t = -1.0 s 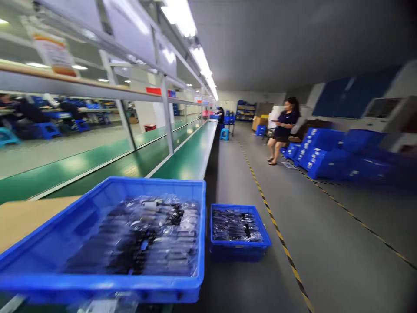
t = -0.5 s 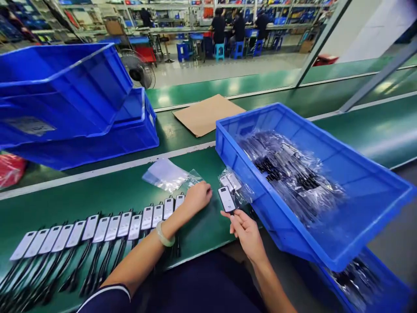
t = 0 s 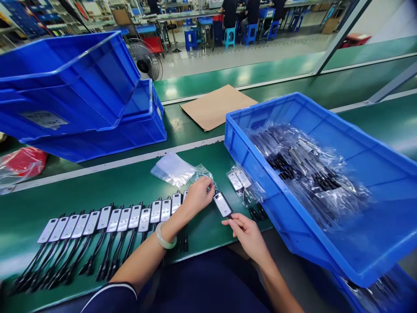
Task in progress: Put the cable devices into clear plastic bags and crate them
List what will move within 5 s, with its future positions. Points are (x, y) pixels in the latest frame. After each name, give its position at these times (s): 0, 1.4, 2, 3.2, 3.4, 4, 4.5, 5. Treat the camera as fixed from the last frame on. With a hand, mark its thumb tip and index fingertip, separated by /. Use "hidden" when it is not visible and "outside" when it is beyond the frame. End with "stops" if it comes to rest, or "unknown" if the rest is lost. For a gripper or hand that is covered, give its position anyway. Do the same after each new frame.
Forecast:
white device with black cable: (222, 205) (214, 207) (210, 204) (226, 208) (225, 203) (233, 194) hidden hidden
clear plastic bag: (203, 176) (215, 208) (215, 207) (228, 208) (225, 204) (234, 198) hidden hidden
bunch of bagged cable devices: (246, 190) (246, 190) (246, 190) (246, 190) (246, 190) (240, 188) (239, 195) (239, 196)
left hand: (212, 186)/(211, 191) (210, 205)/(213, 189) (205, 191)/(204, 194) (221, 201)/(219, 203) (225, 198)/(226, 198) (224, 189)/(224, 190) (228, 185)/(231, 186) (236, 181)/(233, 183)
right hand: (229, 220)/(225, 221) (226, 212)/(219, 204) (231, 211)/(230, 213) (241, 211)/(243, 203) (229, 204)/(230, 205) (246, 186)/(248, 178) (248, 184)/(248, 184) (253, 181)/(249, 184)

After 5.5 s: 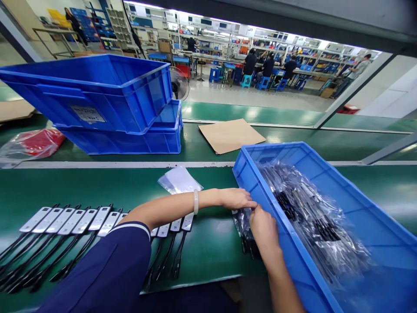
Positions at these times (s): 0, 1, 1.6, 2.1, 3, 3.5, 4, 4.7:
white device with black cable: (188, 222) (184, 222) (207, 224) (202, 209) (219, 192) (187, 211) (202, 215) (211, 234)
clear plastic bag: hidden (169, 188) (183, 184) (186, 191) (197, 210) (192, 218) (189, 201) (197, 209)
left hand: (246, 207)/(249, 210) (167, 142)/(164, 120) (188, 200)/(191, 202) (197, 210)/(192, 213) (193, 212)/(187, 218) (186, 220)/(187, 222) (194, 217)/(194, 220) (199, 221)/(199, 225)
right hand: (257, 211)/(255, 214) (185, 240)/(189, 245) (210, 248)/(217, 253) (207, 229)/(205, 228) (214, 214)/(217, 211) (198, 227)/(203, 226) (222, 245)/(221, 225) (225, 266)/(222, 249)

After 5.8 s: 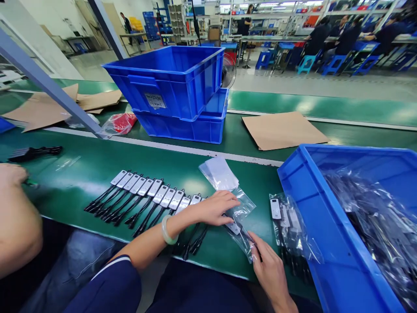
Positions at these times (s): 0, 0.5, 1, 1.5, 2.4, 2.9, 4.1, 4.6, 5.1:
white device with black cable: (233, 225) (229, 223) (241, 231) (268, 208) stops
clear plastic bag: (240, 235) (241, 237) (246, 241) (270, 218) stops
clear plastic bag: (243, 204) (243, 204) (243, 204) (243, 204) (184, 187) (183, 190) hidden (198, 204) (210, 207)
left hand: (235, 224)/(244, 211) (234, 223)/(233, 226) (214, 191)/(216, 193) (208, 197)/(206, 200) (175, 182)/(176, 186) (177, 210)/(179, 211) unknown
right hand: (253, 247)/(247, 234) (258, 246)/(259, 231) (258, 246)/(257, 251) (275, 222)/(282, 215) (208, 220)/(218, 220) (230, 222)/(233, 229) unknown

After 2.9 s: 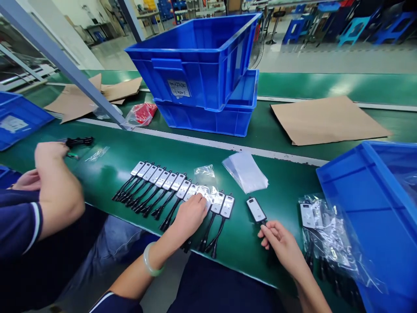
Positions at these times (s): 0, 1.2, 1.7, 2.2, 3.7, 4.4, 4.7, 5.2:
white device with black cable: (256, 210) hidden hidden (254, 204) (289, 261) (291, 245) (277, 247) (269, 230)
clear plastic bag: (205, 184) hidden (219, 202) (233, 204) (272, 218) (275, 213) (260, 217) (255, 213)

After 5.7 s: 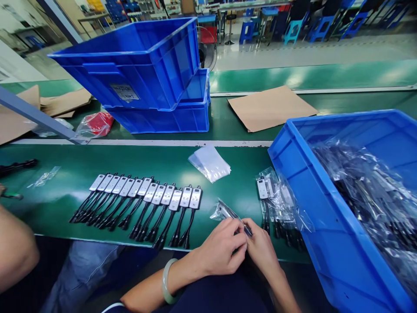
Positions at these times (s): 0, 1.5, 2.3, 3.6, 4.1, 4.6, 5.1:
white device with black cable: (228, 214) (223, 214) (236, 225) (232, 203) (239, 205) (279, 193) hidden
clear plastic bag: (225, 214) (226, 217) (238, 230) (237, 210) (246, 209) (279, 198) hidden
bunch of bagged cable devices: (284, 208) (284, 208) (284, 208) (284, 208) (284, 208) (278, 209) (275, 207)
left hand: (244, 247)/(242, 250) (214, 203)/(213, 205) (235, 221)/(231, 221) (227, 200)/(236, 190) (233, 208)/(251, 196) (262, 191)/(268, 189) (260, 193)/(294, 193)
right hand: (238, 227)/(238, 227) (234, 228)/(238, 222) (252, 244)/(252, 237) (250, 221)/(247, 220) (251, 221)/(248, 222) (285, 203)/(296, 192) (285, 199)/(288, 195)

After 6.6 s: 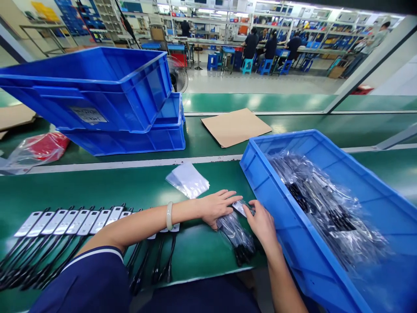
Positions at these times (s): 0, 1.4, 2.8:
left hand: (216, 229)/(229, 213) (247, 185)/(243, 184) (217, 209)/(217, 203)
right hand: (244, 207)/(248, 205) (253, 204)/(252, 205) (233, 222)/(240, 205)

